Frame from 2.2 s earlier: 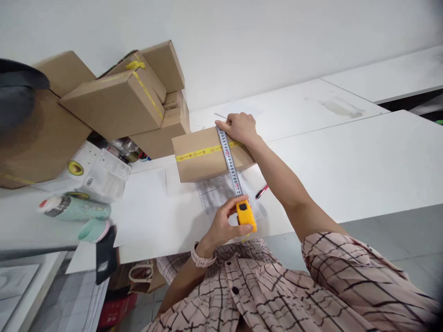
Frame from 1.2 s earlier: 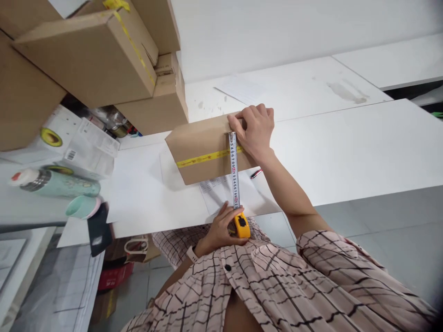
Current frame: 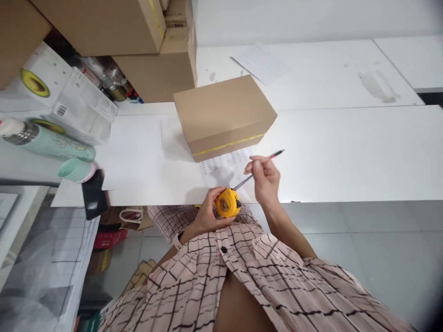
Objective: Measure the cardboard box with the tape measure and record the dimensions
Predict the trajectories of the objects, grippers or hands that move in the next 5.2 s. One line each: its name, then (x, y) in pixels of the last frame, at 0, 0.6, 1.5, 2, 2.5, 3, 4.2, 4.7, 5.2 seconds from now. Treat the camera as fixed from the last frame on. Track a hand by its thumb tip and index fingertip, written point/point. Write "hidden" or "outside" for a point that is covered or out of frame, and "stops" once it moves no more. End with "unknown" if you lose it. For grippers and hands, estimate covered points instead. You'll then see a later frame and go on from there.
cardboard box with yellow tape stripe: (223, 117) (223, 117) (264, 121) (260, 124) stops
yellow tape measure: (227, 204) (206, 121) (249, 128) stops
red and black pen: (273, 156) (267, 163) (276, 188) (272, 185) (264, 180) (262, 180) (261, 180) (276, 177) (268, 178)
left hand: (234, 218)/(224, 188) (218, 129)/(208, 105) (257, 145)/(253, 119) (239, 176)/(244, 171) (246, 205)/(244, 188) (243, 203)/(245, 190) stops
right hand: (255, 160)/(248, 159) (268, 153)/(273, 154) (263, 180)/(262, 188) (254, 175)/(253, 176) (247, 174)/(251, 182) (245, 175)/(249, 182) (245, 174)/(250, 182) (258, 171)/(261, 181) (251, 172)/(255, 174)

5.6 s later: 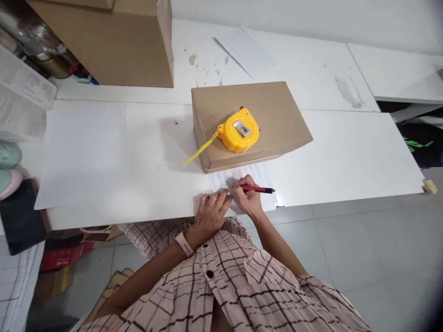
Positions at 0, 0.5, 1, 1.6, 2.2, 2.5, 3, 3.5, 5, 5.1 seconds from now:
yellow tape measure: (239, 131) (239, 131) (239, 131) (239, 131) (239, 131) (239, 131) (262, 157) (249, 161) (171, 119) (172, 118)
red and black pen: (253, 188) (250, 189) (251, 188) (251, 188) (269, 188) (256, 182) stops
left hand: (230, 213)/(230, 196) (229, 211)/(230, 197) (228, 211)/(230, 196) (229, 213)/(230, 196) (225, 212)/(229, 198) (229, 198)/(236, 192) (277, 170)/(259, 123) (269, 169)/(244, 124) (168, 103)/(174, 109) (169, 103)/(175, 110)
right hand: (234, 183)/(239, 189) (232, 184)/(238, 190) (233, 184)/(239, 189) (234, 184)/(240, 189) (268, 183)/(263, 172) (269, 182)/(267, 165) (294, 166)/(277, 155) (292, 137)/(271, 129) (293, 99)/(281, 113) (293, 99)/(282, 112)

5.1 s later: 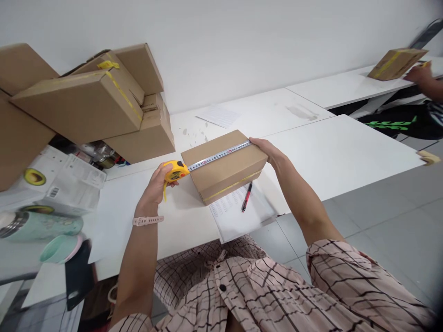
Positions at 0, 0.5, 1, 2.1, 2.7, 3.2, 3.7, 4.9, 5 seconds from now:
cardboard box with yellow tape stripe: (224, 166) (224, 166) (224, 166) (208, 157) (203, 156) (203, 154) (203, 156) (204, 158) (203, 160)
yellow tape measure: (176, 171) (218, 213) (267, 205) (178, 185) (169, 179) (178, 182) (227, 216) (228, 226) (219, 230)
left hand: (173, 164)/(177, 166) (229, 218)/(226, 197) (275, 200)/(263, 194) (184, 183)/(176, 175) (173, 178)/(168, 166) (187, 187)/(177, 172) (235, 219)/(230, 205) (241, 241)/(230, 215) (233, 244)/(220, 213)
right hand: (248, 138)/(247, 145) (243, 119)/(243, 127) (214, 138)/(220, 141) (235, 149)/(234, 140) (230, 149)/(231, 138) (216, 125)/(211, 127) (210, 120)/(204, 120) (210, 126)/(208, 131) (212, 127)/(208, 130)

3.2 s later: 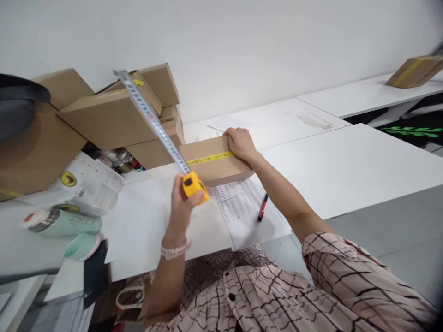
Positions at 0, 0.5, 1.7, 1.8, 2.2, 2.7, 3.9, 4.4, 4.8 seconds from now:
cardboard box with yellow tape stripe: (217, 161) (216, 163) (217, 165) (217, 168) (224, 181) (220, 172) (226, 168) stops
yellow tape measure: (195, 187) (241, 224) (242, 234) (233, 238) (189, 216) (196, 209) (217, 194) (213, 167) (213, 167)
red and black pen: (262, 207) (262, 207) (262, 207) (262, 207) (262, 207) (262, 207) (267, 203) (274, 201) (265, 209)
left hand: (203, 192)/(194, 177) (250, 227)/(243, 212) (256, 250)/(243, 224) (249, 253)/(234, 220) (201, 219)/(185, 202) (208, 212)/(194, 202) (231, 210)/(216, 179) (227, 193)/(228, 184) (255, 237)/(258, 220)
right hand: (230, 134)/(224, 136) (225, 130)/(219, 130) (225, 135)/(222, 140) (228, 136)/(222, 139) (255, 156)/(255, 144) (253, 163)/(249, 155) (265, 197)/(274, 196) (276, 204)/(273, 197) (255, 202)/(249, 204)

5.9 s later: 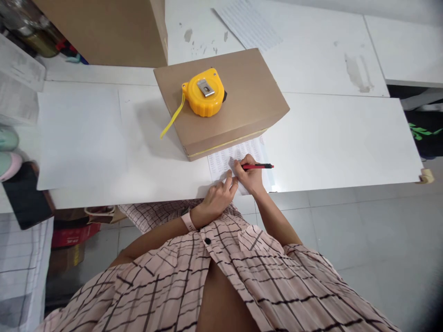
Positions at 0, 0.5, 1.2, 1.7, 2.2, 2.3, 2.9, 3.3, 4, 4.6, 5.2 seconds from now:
yellow tape measure: (205, 93) (205, 93) (205, 93) (205, 93) (205, 93) (205, 93) (205, 93) (201, 94) (196, 149) (123, 100) (129, 112)
red and black pen: (253, 166) (256, 165) (257, 165) (257, 165) (258, 164) (259, 165) (263, 173) (276, 180) stops
left hand: (227, 189)/(236, 178) (226, 189)/(236, 178) (227, 191)/(239, 177) (227, 191)/(238, 178) (226, 190)/(237, 178) (226, 190)/(238, 178) (218, 201)/(225, 189) (213, 115)/(186, 61) (198, 161)/(189, 123) (102, 87)/(106, 92) (111, 105)/(122, 99)
right hand: (234, 160)/(243, 170) (235, 161)/(244, 169) (236, 160)/(244, 169) (237, 160)/(244, 168) (239, 161)/(245, 168) (238, 160)/(245, 168) (270, 161)/(263, 155) (281, 161)/(280, 149) (276, 149)/(269, 134) (264, 80)/(263, 89) (285, 65)/(282, 87)

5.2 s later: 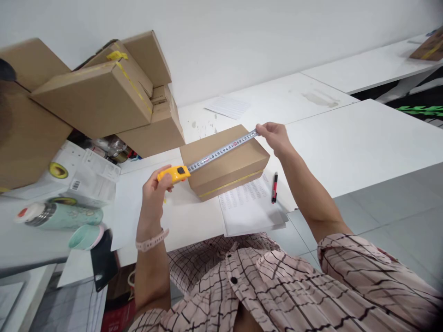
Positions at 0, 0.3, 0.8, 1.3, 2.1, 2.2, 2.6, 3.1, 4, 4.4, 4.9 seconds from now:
cardboard box with yellow tape stripe: (224, 162) (224, 162) (217, 168) (216, 170) (221, 164) (221, 165) (219, 159) (208, 149) (206, 149) (206, 148) (216, 165)
yellow tape measure: (174, 175) (247, 232) (260, 207) (270, 203) (204, 227) (201, 218) (175, 186) (235, 207) (239, 209) (239, 211) (225, 237)
left hand: (170, 173)/(171, 169) (249, 246)/(252, 210) (267, 206)/(263, 191) (281, 201)/(270, 192) (214, 234)/(195, 207) (202, 225)/(193, 206) (174, 190)/(171, 179) (246, 215)/(237, 197) (248, 218)/(241, 199) (249, 221)/(240, 203) (235, 247)/(222, 220)
right hand: (255, 123)/(260, 132) (228, 124)/(234, 127) (215, 126)/(227, 132) (208, 134)/(218, 136) (272, 124)/(253, 129) (267, 139)/(252, 135) (237, 123)/(237, 129) (212, 106)/(219, 125) (206, 112)/(216, 117) (206, 110)/(216, 117) (222, 162)/(230, 152)

